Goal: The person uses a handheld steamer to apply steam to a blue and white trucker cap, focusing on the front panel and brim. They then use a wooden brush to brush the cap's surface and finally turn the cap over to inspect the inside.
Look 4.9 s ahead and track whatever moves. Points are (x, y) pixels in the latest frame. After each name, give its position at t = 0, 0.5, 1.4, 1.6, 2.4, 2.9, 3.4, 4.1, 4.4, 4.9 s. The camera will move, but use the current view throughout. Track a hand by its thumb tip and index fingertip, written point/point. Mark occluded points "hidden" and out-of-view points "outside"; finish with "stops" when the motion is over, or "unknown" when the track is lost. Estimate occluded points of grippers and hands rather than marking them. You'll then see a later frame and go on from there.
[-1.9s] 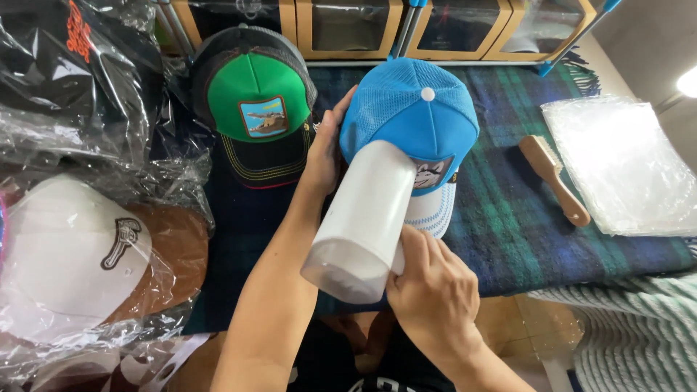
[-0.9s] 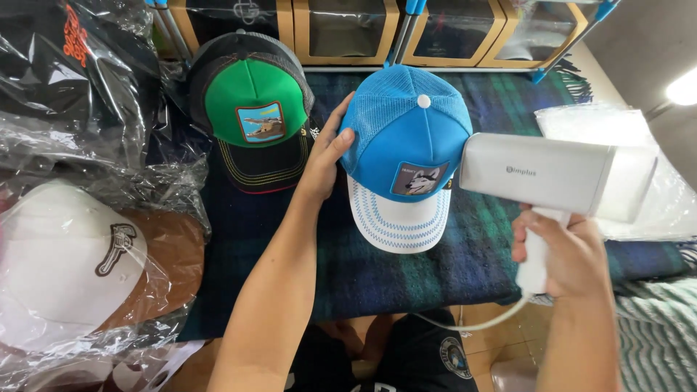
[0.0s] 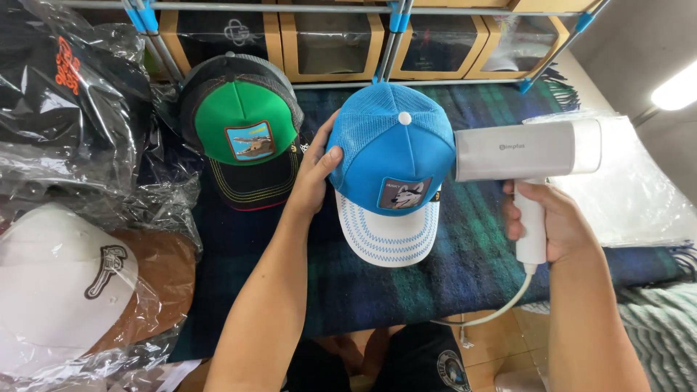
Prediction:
blue and white trucker cap: (392, 171) (392, 175) (376, 184) (365, 187) (358, 180) (366, 176) (373, 174) (389, 173) stops
white handheld steamer: (527, 156) (512, 75) (495, 96) (487, 105) (508, 94) (503, 95) (505, 91) (472, 35) (403, 15) (434, 16)
left hand: (337, 149)/(341, 112) (340, 155)/(342, 116) (323, 162)/(328, 124) (308, 168)/(316, 138) (286, 154)/(328, 152) (295, 145)/(339, 149) (311, 151)/(323, 126) (332, 153)/(337, 117) stops
right hand: (521, 186)/(508, 192) (510, 122)/(509, 117) (519, 117)/(479, 126) (513, 120)/(479, 133) (531, 112)/(491, 126) (529, 115)/(488, 128) (531, 111)/(493, 128) (525, 42)/(484, 83) (445, 10)/(424, 48) (478, 8)/(465, 59)

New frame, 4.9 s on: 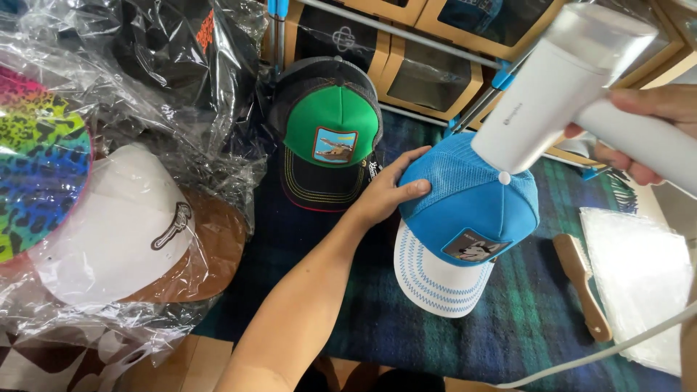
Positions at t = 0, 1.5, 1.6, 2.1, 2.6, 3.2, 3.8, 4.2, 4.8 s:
blue and white trucker cap: (464, 220) (462, 220) (463, 220) (463, 218) (454, 215) (463, 211) (465, 201) (468, 201) (476, 199)
white handheld steamer: (562, 89) (544, 75) (551, 74) (609, 156) (565, 181) (559, 201) stops
wooden brush: (583, 285) (583, 285) (583, 285) (583, 285) (583, 285) (591, 298) (540, 265) (473, 288) (425, 256)
left hand: (426, 185)/(429, 148) (425, 183)/(429, 148) (425, 184)/(430, 148) (424, 184)/(430, 147) (411, 179)/(419, 141) (423, 176)/(428, 144) (421, 191)/(430, 137) (433, 193)/(432, 139) (436, 194)/(438, 141)
right hand: (608, 96)/(571, 136) (575, 68)/(541, 111) (579, 69)/(542, 112) (626, 183)/(579, 191) (553, 206)/(516, 195) (552, 229)/(546, 231) (551, 277)/(554, 269) (479, 293)/(486, 282) (423, 261)/(439, 267)

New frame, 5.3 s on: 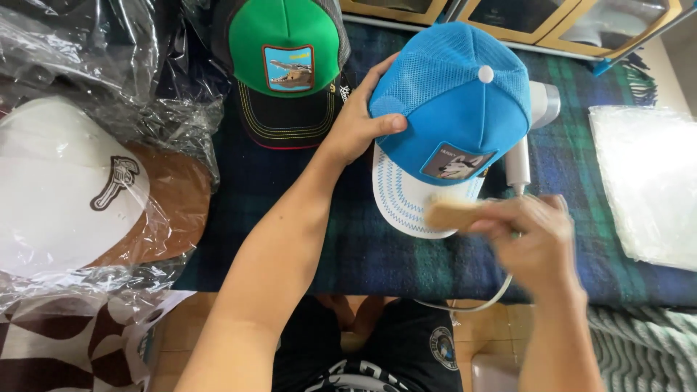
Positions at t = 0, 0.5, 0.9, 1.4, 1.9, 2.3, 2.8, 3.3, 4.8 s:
blue and white trucker cap: (445, 125) (446, 126) (450, 130) (450, 129) (448, 130) (445, 129) (449, 127) (448, 136) (448, 151)
wooden brush: (468, 215) (453, 229) (551, 162) (561, 164) (569, 159) (534, 173) (413, 197) (549, 84) (562, 11)
left hand: (403, 122)/(400, 56) (402, 126)/(401, 60) (405, 125)/(405, 61) (404, 124)/(405, 61) (405, 125)/(403, 60) (405, 124)/(402, 58) (392, 95)/(403, 60) (391, 91)/(405, 63) (391, 105)/(405, 71)
right hand: (476, 218)/(480, 218) (453, 227)/(460, 226) (552, 161)/(558, 155) (566, 174)/(575, 166) (578, 171)/(594, 158) (554, 174)/(564, 168) (412, 198)/(433, 194) (581, 89)/(584, 87) (531, 14)/(511, 55)

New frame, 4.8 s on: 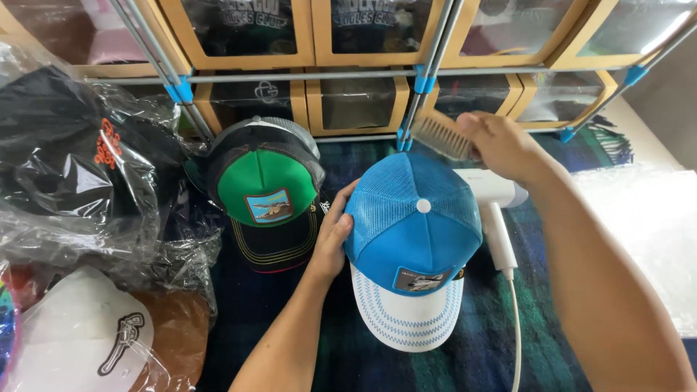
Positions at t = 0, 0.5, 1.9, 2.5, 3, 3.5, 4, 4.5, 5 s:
blue and white trucker cap: (412, 246) (412, 247) (408, 238) (401, 248) (403, 252) (405, 242) (406, 236) (399, 235) (398, 234)
wooden brush: (455, 139) (497, 172) (496, 235) (378, 179) (273, 203) (303, 180) (400, 137) (445, 162) (480, 223)
left hand: (347, 216)/(361, 178) (347, 214)/(363, 179) (345, 209)/(362, 175) (311, 204)/(357, 175) (276, 194)/(356, 183) (270, 194)/(360, 177) (359, 232)/(356, 171) (347, 226)/(354, 169) (347, 225)/(353, 171)
right hand: (460, 116)/(456, 146) (503, 151)/(495, 180) (509, 223)/(505, 229) (412, 163)/(409, 159) (324, 194)/(345, 183) (333, 148)/(370, 157) (446, 108)/(448, 125) (462, 181)/(465, 183) (502, 215)/(496, 216)

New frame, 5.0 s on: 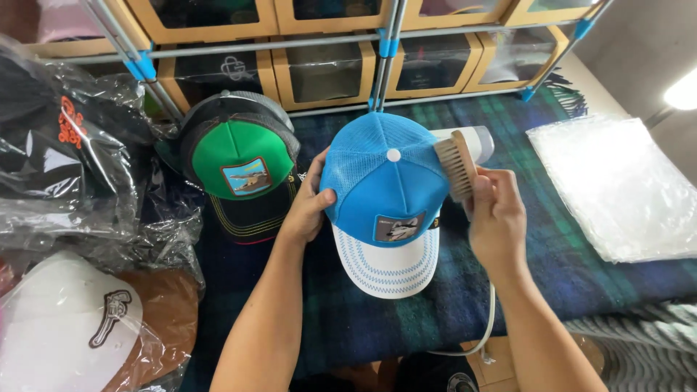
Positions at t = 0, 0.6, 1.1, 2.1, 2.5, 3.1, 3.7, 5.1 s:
blue and white trucker cap: (384, 201) (380, 200) (385, 197) (390, 195) (402, 177) (334, 158) (383, 239) (382, 365)
wooden brush: (463, 174) (468, 188) (508, 151) (512, 148) (512, 148) (511, 173) stops
left hand: (334, 195)/(335, 145) (328, 192)/(333, 146) (331, 191)/(338, 147) (361, 255)/(356, 240) (376, 256)/(373, 237) (329, 255)/(316, 229) (344, 334)/(331, 291) outside
right hand: (481, 174)/(475, 176) (483, 185)/(475, 186) (510, 175)/(508, 166) (510, 166)/(519, 161) (508, 165)/(517, 162) (532, 162)/(531, 160) (427, 315)/(413, 268) (437, 367)/(443, 378)

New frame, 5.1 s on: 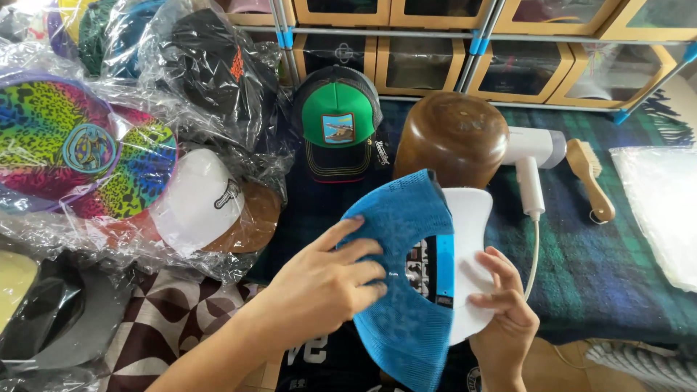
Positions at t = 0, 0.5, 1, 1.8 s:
blue and white trucker cap: (419, 274) (402, 236) (428, 214) (366, 161)
left hand: (372, 282)/(380, 288) (347, 241)/(344, 239) (347, 216)/(351, 169) (311, 198)/(276, 170)
right hand: (469, 300)/(472, 309) (435, 353)/(454, 270) (452, 286)/(474, 270) (403, 285)/(393, 290)

